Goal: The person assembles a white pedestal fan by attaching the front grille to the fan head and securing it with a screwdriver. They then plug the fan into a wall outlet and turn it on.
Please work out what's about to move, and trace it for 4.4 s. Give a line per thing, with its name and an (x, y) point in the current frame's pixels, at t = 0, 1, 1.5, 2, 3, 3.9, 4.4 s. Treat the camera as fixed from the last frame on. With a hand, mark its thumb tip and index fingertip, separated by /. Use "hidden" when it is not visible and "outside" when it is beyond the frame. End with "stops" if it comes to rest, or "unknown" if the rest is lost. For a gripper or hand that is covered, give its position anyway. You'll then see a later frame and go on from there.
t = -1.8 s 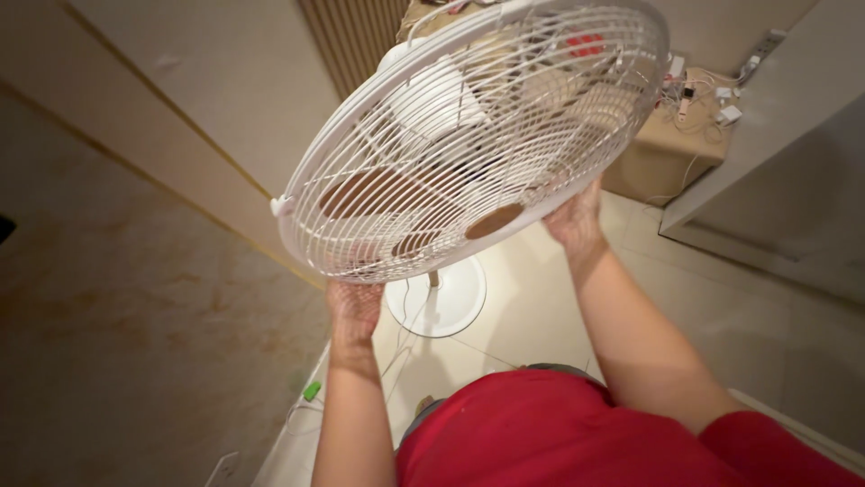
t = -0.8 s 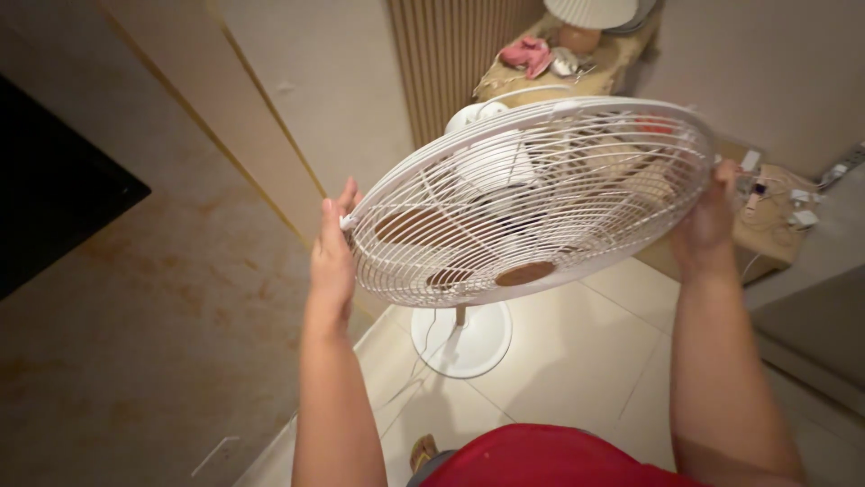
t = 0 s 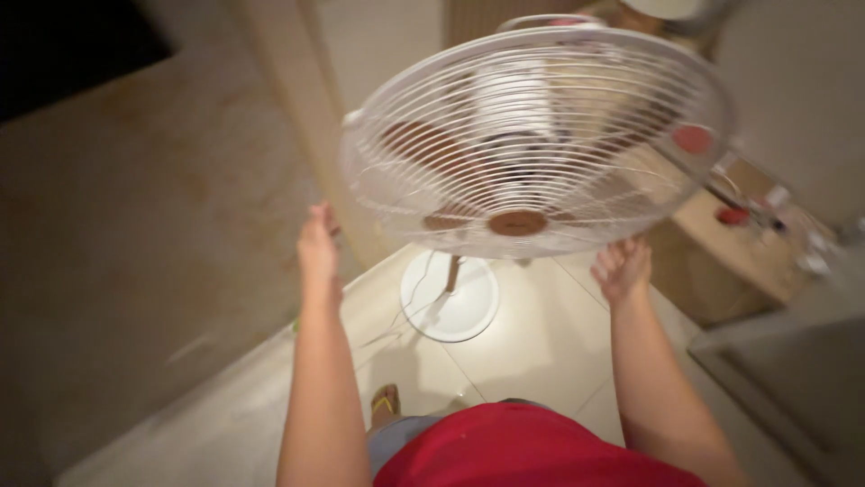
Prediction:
white power plug with cord: hidden outside outside (131, 465) (178, 391) (225, 376) (225, 376)
left hand: (314, 213)/(329, 209) outside (212, 466)/(212, 463) (169, 439)/(163, 451) (187, 392)/(192, 387) (322, 378)/(325, 378) (390, 342)/(393, 339)
right hand: (645, 236)/(623, 235) outside (237, 459)/(232, 450) (162, 440)/(154, 437) (255, 408)/(249, 406) (357, 406)/(347, 382) (413, 348)/(408, 330)

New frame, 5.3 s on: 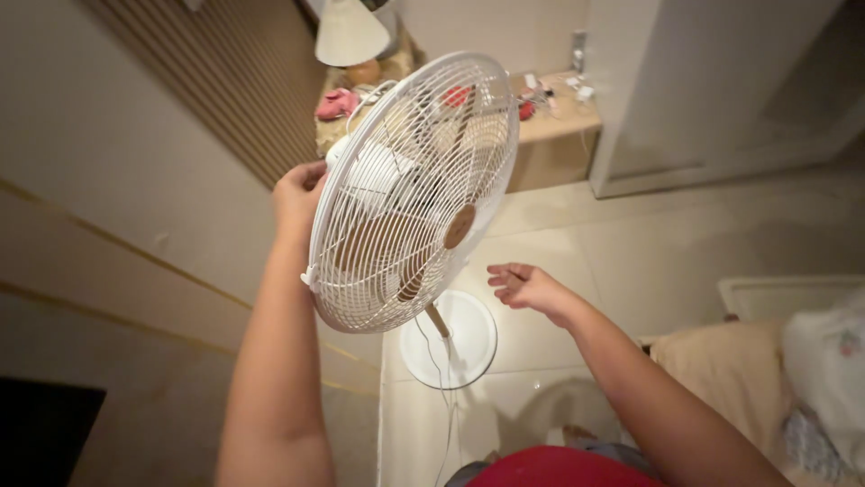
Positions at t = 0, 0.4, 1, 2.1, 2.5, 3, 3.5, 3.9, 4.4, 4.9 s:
left hand: (326, 177)/(319, 169) (359, 155)/(340, 155) (355, 158)/(343, 147) (356, 154)/(345, 138) (354, 159)/(341, 142) (354, 157)/(341, 141) (354, 155)/(343, 143) (353, 154)/(341, 143) (352, 154)/(339, 147) (356, 156)/(334, 150)
right hand: (505, 301)/(490, 272) (500, 267)/(493, 249) (517, 276)/(510, 254) (512, 266)/(503, 248) (512, 279)/(506, 249) (515, 279)/(509, 247) (516, 271)/(509, 249) (509, 273)/(506, 246) (513, 257)/(503, 244) (512, 255)/(504, 242)

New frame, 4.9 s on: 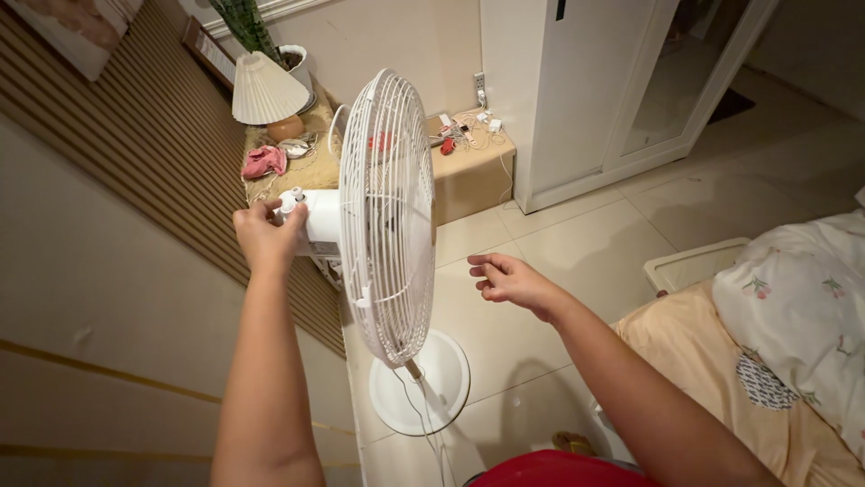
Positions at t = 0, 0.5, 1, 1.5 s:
left hand: (302, 210)/(277, 208) (297, 213)/(271, 203) (312, 258)/(295, 250) (320, 338)/(315, 328)
right hand: (485, 274)/(472, 264) (481, 277)/(469, 261) (485, 275)/(470, 260) (486, 256)/(468, 249)

